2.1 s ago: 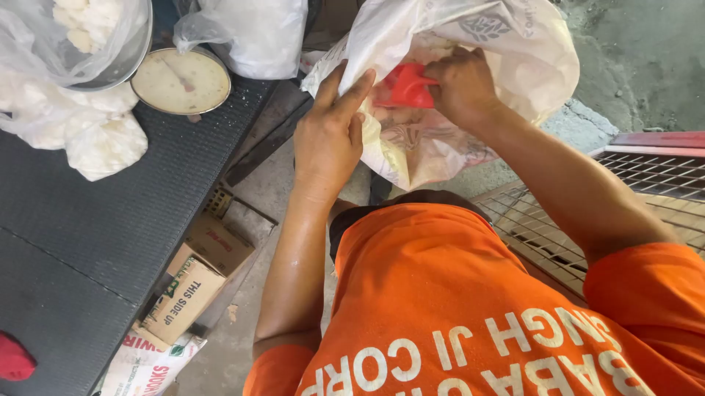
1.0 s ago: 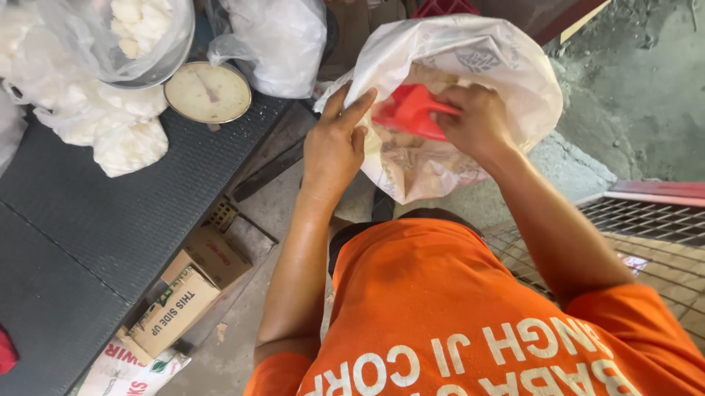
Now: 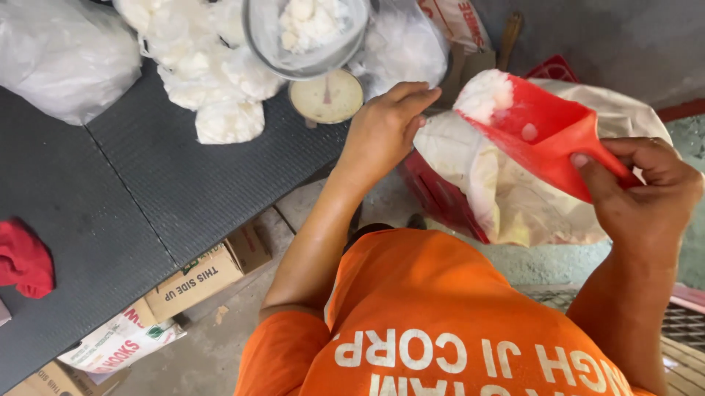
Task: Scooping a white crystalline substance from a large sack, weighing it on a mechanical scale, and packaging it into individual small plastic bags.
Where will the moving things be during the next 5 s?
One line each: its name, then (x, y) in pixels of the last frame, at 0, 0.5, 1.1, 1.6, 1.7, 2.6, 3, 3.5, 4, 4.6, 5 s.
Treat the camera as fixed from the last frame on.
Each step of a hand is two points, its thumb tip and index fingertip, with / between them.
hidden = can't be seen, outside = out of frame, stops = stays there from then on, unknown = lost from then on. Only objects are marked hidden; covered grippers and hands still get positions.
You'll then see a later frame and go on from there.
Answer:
red plastic scoop: (538, 132) (413, 86) (293, 28) (263, 24) (256, 23) (374, 39) (484, 78) (596, 127) (569, 162) (511, 145) (502, 148)
large white sack: (534, 176) (534, 176) (534, 176) (534, 176) (534, 176) (534, 176) (534, 176) (534, 176) (499, 148) (503, 157) (527, 165)
open clear plastic bag of white crystals: (308, 26) (308, 26) (277, 35) (286, 49) (285, 48) (292, 34) (284, 1) stops
left hand: (422, 122)/(437, 91) (284, 72)/(282, 40) (248, 66)/(239, 32) (247, 71)/(237, 25) (246, 71)/(235, 24) (267, 67)/(249, 16) (368, 74)/(371, 23) (478, 111)/(505, 64) (500, 139)/(515, 111) (470, 153)/(505, 118) (485, 144)/(529, 113)
right hand: (583, 156)/(600, 144) (452, 100)/(464, 85) (324, 40)/(319, 10) (281, 17)/(288, 21) (273, 16)/(282, 19) (408, 62)/(413, 59) (511, 102)/(524, 100) (632, 158)/(644, 158) (590, 182)/(608, 175) (531, 148)/(530, 146) (516, 163)/(524, 152)

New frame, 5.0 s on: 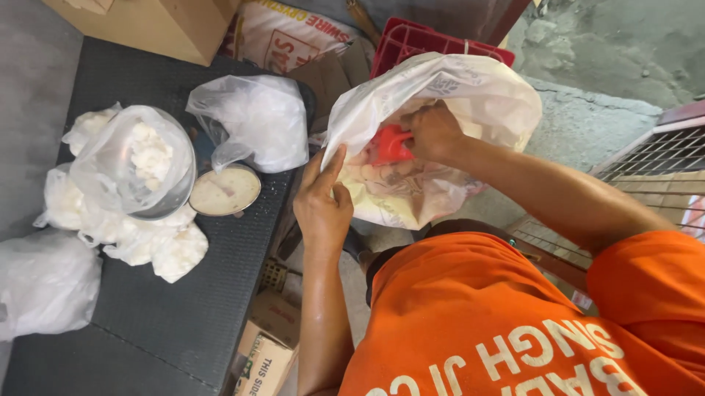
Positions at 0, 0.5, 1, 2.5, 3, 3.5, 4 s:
red plastic scoop: (390, 144) (382, 153) (387, 149) (219, 211) (89, 216) (28, 227) (8, 229)
large white sack: (427, 137) (435, 149) (427, 153) (425, 142) stops
open clear plastic bag of white crystals: (134, 160) (134, 160) (134, 160) (134, 160) (113, 194) (138, 177) (126, 185)
left hand: (333, 185)/(340, 145) (348, 178)/(355, 137) (358, 174)/(353, 135) (134, 285)/(90, 273) (64, 269)/(23, 256) (75, 234)/(52, 216) (71, 240)/(44, 219)
right hand: (409, 148)/(410, 134) (396, 158)/(395, 145) (403, 157)/(403, 141) (248, 204)/(248, 189) (104, 205)/(98, 183) (39, 218)/(20, 207) (21, 217)/(26, 217)

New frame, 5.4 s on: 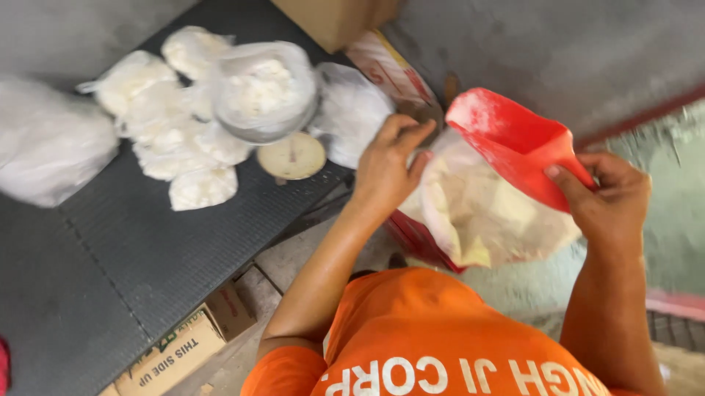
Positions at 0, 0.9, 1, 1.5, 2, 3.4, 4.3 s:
red plastic scoop: (515, 146) (494, 168) (481, 175) (482, 175) (469, 183) (474, 146) (314, 72)
large white sack: (490, 204) (498, 196) (500, 199) (495, 200) (498, 198) (486, 188) (486, 188)
left hand: (428, 155)/(431, 124) (449, 193)/(465, 157) stops
right hand: (555, 168)/(561, 166) (494, 188)/(495, 186) (491, 188)/(492, 186) (497, 186)/(492, 182) (482, 191)/(487, 179) (497, 166)/(506, 151) (346, 72)/(355, 65)

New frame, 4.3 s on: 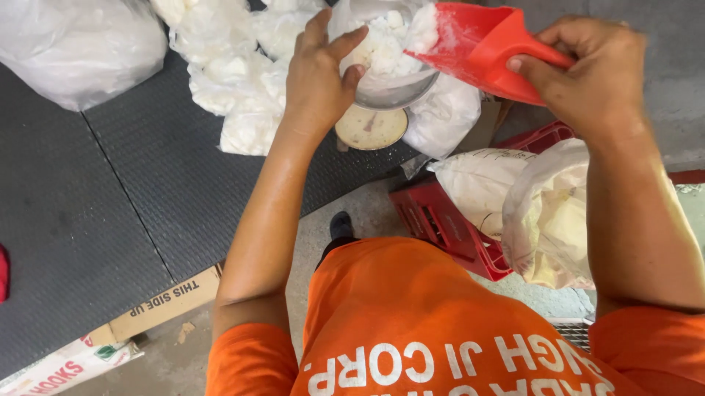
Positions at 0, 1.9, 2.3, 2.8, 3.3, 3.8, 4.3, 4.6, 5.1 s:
red plastic scoop: (479, 49) hidden (698, 202) (588, 214) (554, 207) (544, 203) (531, 202) (526, 197) (614, 245)
large white sack: (545, 209) (545, 209) (545, 209) (567, 211) (558, 216) (554, 214) (547, 218) (549, 218) (570, 210)
open clear plastic bag of white crystals: (383, 42) hidden hidden (361, 22) stops

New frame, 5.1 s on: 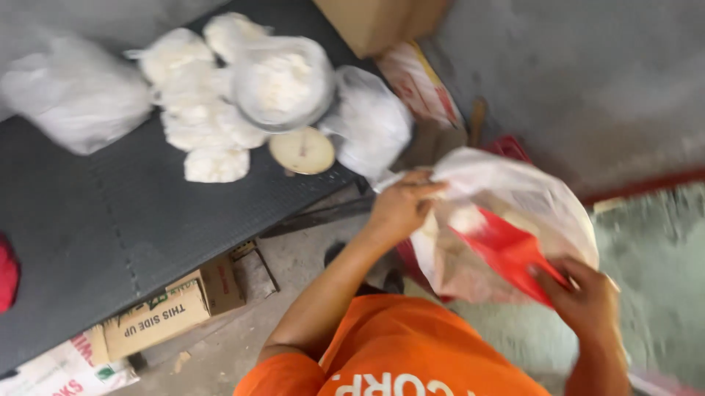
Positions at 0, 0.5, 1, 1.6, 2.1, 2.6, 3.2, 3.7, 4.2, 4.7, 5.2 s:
red plastic scoop: (507, 251) (495, 217) (338, 132) (243, 79) (239, 81) (312, 121) (484, 203) (466, 220) (454, 196) (434, 207) (430, 207)
large white sack: (507, 225) (481, 244) (481, 244) (481, 244) (481, 244) (481, 244) (481, 244) (463, 218) (463, 224) stops
open clear plastic bag of white crystals: (282, 80) (282, 80) (282, 80) (275, 108) (270, 107) (262, 78) stops
left hand: (430, 202)/(445, 181) (359, 169)/(367, 152) (240, 130)/(237, 107) (229, 126)/(217, 96) (216, 124)/(202, 90) (218, 136)/(204, 109) (373, 175)/(378, 153) (416, 210)/(425, 189) (405, 219)/(416, 190) stops
right hand: (537, 273)/(544, 269) (528, 239)/(536, 235) (362, 139)/(376, 131) (259, 85)/(263, 86) (262, 94)/(260, 83) (333, 138)/(341, 137) (514, 226)/(523, 225) (485, 235)/(491, 226) (465, 202)/(464, 197) (447, 219)/(451, 210) (437, 214)/(446, 204)

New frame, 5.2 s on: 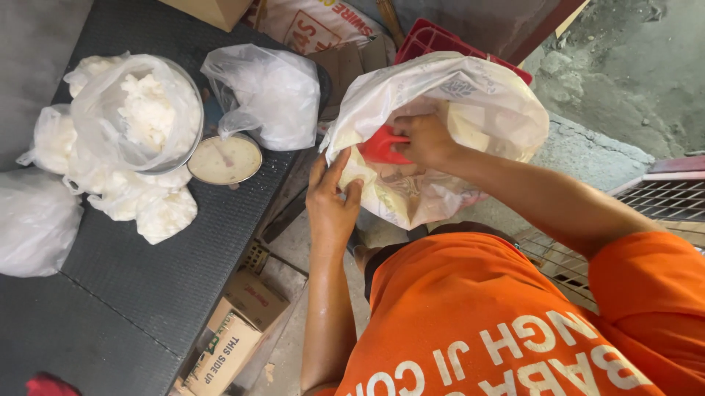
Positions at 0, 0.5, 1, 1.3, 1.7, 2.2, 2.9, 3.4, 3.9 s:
red plastic scoop: (383, 145) (443, 148) (386, 137) (308, 150) (189, 148) (126, 142) (100, 140) (179, 117) (333, 109)
open clear plastic bag of white crystals: (138, 111) (138, 111) (138, 111) (138, 111) (138, 111) (147, 129) (156, 135) (144, 113) (144, 113)
left hand: (355, 181)/(345, 147) (335, 164)/(332, 142) (287, 180)/(278, 159) (222, 203)/(205, 183) (140, 202)/(103, 189) (148, 179)/(109, 162) (130, 182)/(95, 164) (124, 199)/(88, 185) (265, 171)/(239, 148)
right hand: (394, 149)/(397, 134) (477, 157)/(490, 146) (428, 144)/(438, 131) (342, 153)/(350, 142) (215, 142)/(219, 130) (142, 131)/(127, 117) (122, 132)/(113, 130) (204, 119)/(209, 115) (366, 120)/(374, 116)

